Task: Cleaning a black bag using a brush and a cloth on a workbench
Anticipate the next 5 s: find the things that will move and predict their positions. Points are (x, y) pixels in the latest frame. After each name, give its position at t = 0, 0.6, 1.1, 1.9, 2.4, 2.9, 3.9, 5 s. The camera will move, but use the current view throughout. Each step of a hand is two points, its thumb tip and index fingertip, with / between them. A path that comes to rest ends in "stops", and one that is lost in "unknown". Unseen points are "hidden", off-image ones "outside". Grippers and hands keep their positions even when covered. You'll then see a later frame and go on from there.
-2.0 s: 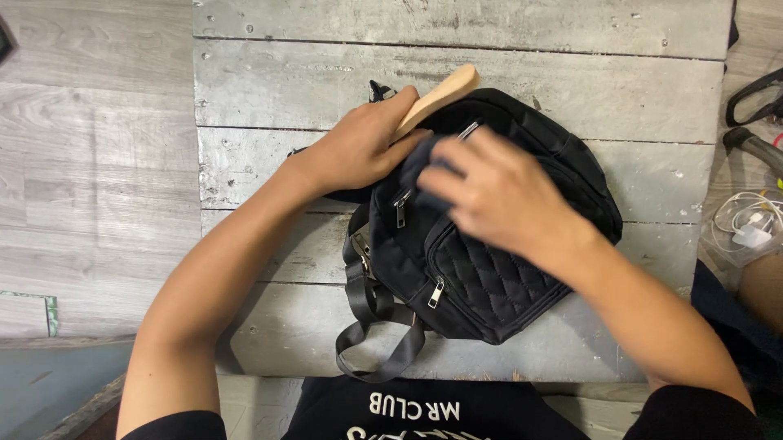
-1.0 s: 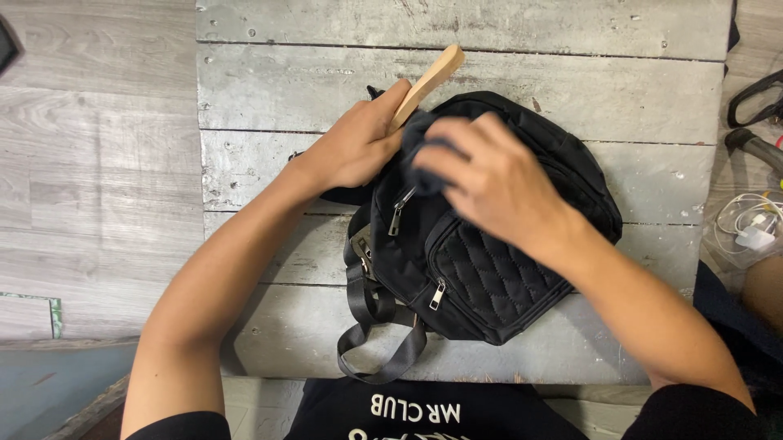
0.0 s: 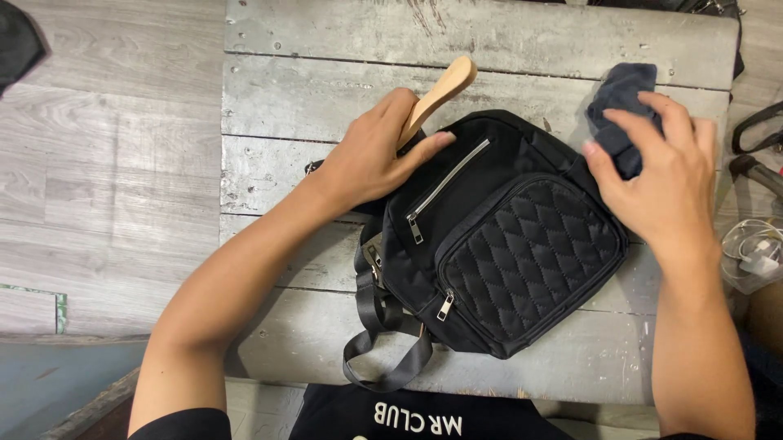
black quilted backpack: (502, 235) (501, 235) (497, 231) (505, 197) stops
wooden brush: (425, 108) (514, 190) (542, 183) (513, 191) (480, 226) (483, 218) (475, 231) (478, 223)
dark blue-grey cloth: (624, 116) (644, 130) stops
left hand: (447, 139)/(413, 131) (476, 211)/(483, 138) (445, 145)/(434, 127) (426, 131)/(444, 104) (425, 130)/(446, 101) (433, 132)/(448, 101) stops
right hand: (590, 148)/(605, 112) (528, 204)/(535, 179) (548, 198)/(556, 197) (524, 198)/(512, 178) (482, 231)/(472, 213) (488, 218)/(477, 204) (480, 235)/(468, 218) (483, 223)/(469, 208)

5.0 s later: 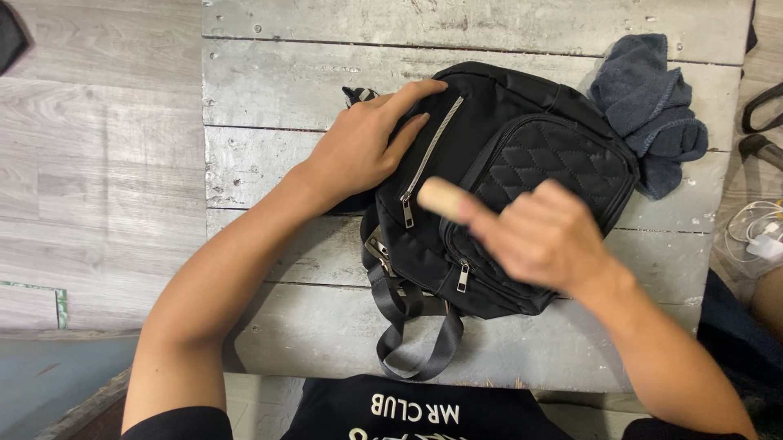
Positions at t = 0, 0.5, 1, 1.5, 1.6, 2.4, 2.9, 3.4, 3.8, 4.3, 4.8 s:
wooden brush: (472, 214) (484, 189) (478, 196) (474, 200) (464, 224) (481, 210) (538, 145) (468, 231) (471, 226) (506, 175) (495, 182)
right hand: (478, 214)/(462, 199) (491, 194)/(477, 168) (487, 193)/(467, 176) (481, 202)/(459, 183) (466, 228)/(445, 212) (487, 212)/(474, 194) (544, 154)/(539, 128) (472, 233)/(451, 217) (476, 239)/(451, 219) (515, 175)/(501, 153) (501, 191)/(487, 159)

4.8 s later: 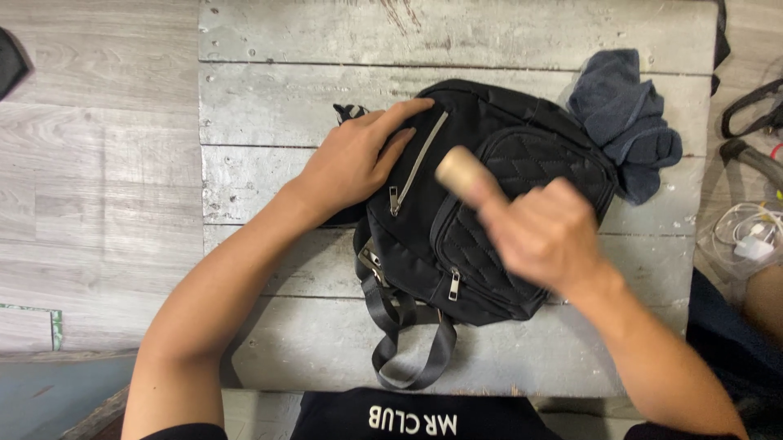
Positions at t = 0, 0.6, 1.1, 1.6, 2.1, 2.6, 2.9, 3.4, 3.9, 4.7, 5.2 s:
black quilted backpack: (488, 202) (488, 200) (488, 200) (439, 141) (424, 133) (407, 128) stops
wooden brush: (482, 193) (485, 185) (449, 237) (549, 161) (502, 186) (468, 238) (461, 244) (500, 204) (490, 212) (471, 237) (506, 196)
left hand: (411, 135)/(430, 102) (426, 153)/(433, 100) (414, 135)/(432, 101) (318, 139)/(353, 72) (434, 153)/(428, 69) (443, 155)/(449, 97) (444, 165)/(448, 101) stops
right hand: (488, 201)/(473, 172) (488, 208)/(472, 184) (468, 237)/(431, 224) (558, 178)/(557, 152) (512, 206)/(510, 181) (475, 249)/(463, 229) (464, 258)/(456, 236) (506, 215)/(497, 197) (509, 216)/(486, 202) (483, 239)/(462, 226) (514, 203)/(501, 187)

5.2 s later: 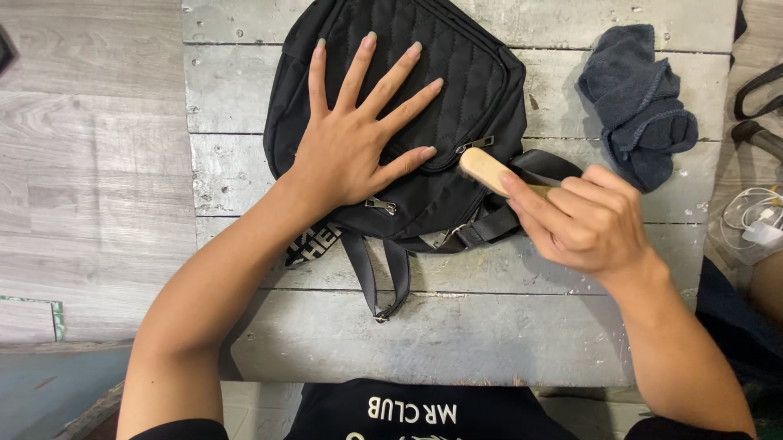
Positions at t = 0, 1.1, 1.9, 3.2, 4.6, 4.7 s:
wooden brush: (508, 185) (463, 235) (501, 193) (497, 192) (462, 230) (463, 231)
right hand: (516, 191)/(502, 174) (466, 243)/(453, 231) (505, 207)/(498, 185) (503, 205)/(495, 182) (477, 248)/(456, 226) (478, 245)/(457, 224)

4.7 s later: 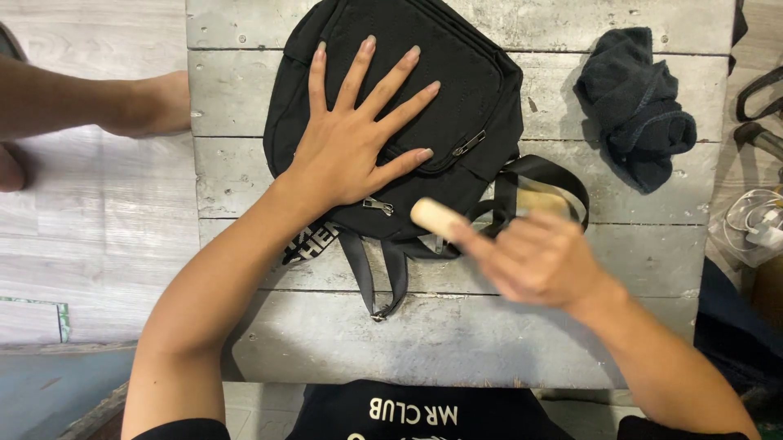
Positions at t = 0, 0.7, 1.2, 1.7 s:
wooden brush: (462, 232) (470, 219) (471, 218) (461, 226)
right hand: (478, 245)/(457, 226) (480, 228)/(470, 209) (483, 223)/(469, 209) (466, 231)/(456, 217)

